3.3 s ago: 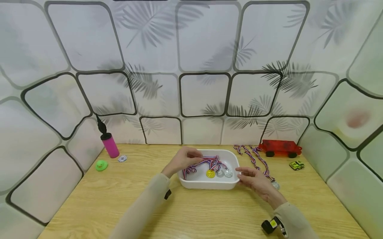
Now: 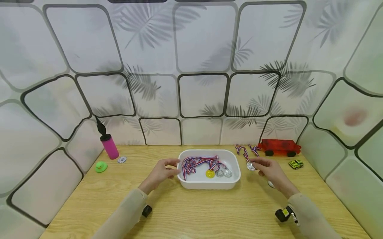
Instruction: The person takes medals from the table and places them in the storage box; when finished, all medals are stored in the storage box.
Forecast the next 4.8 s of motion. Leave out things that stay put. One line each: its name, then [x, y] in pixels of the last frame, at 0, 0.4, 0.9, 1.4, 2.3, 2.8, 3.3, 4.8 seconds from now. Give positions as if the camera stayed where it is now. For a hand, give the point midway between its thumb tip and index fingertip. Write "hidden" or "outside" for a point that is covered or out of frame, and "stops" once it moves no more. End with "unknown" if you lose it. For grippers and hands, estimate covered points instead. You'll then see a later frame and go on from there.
silver medal with striped ribbon: [251, 166] [251, 157] [253, 142] [255, 130] [241, 130] [234, 132] [228, 141] [190, 155]
right hand: [251, 161] [250, 151] [253, 134] [255, 120] [239, 121] [232, 124] [226, 134] [190, 152]

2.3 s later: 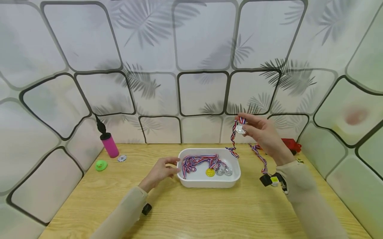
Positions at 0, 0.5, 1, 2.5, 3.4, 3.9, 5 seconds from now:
silver medal with striped ribbon: [241, 128] [234, 131] [228, 139] [190, 154] [185, 168] stops
right hand: [239, 119] [232, 123] [226, 132] [190, 150] [185, 165] [187, 167] [190, 164]

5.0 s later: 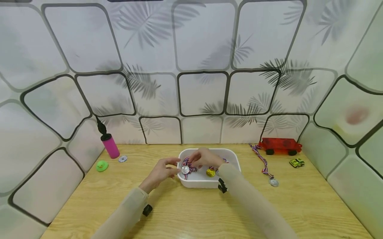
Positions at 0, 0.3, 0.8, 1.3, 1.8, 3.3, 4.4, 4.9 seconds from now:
silver medal with striped ribbon: [274, 182] [274, 182] [274, 182] [274, 182] [274, 182] [270, 181] [258, 156] [254, 143]
right hand: [191, 164] [199, 159] [224, 158] [252, 163] [270, 169] [265, 179] [256, 154] [252, 139]

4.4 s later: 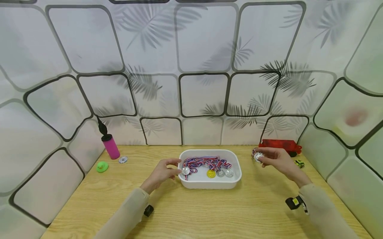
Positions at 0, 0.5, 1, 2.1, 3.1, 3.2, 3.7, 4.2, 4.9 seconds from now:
silver medal with striped ribbon: [259, 157] [254, 143] [253, 132] [238, 135] [212, 144] [209, 145] [201, 154] [196, 161] [199, 165]
right hand: [256, 154] [252, 140] [251, 127] [236, 129] [209, 141] [207, 143] [198, 152] [194, 159] [197, 164]

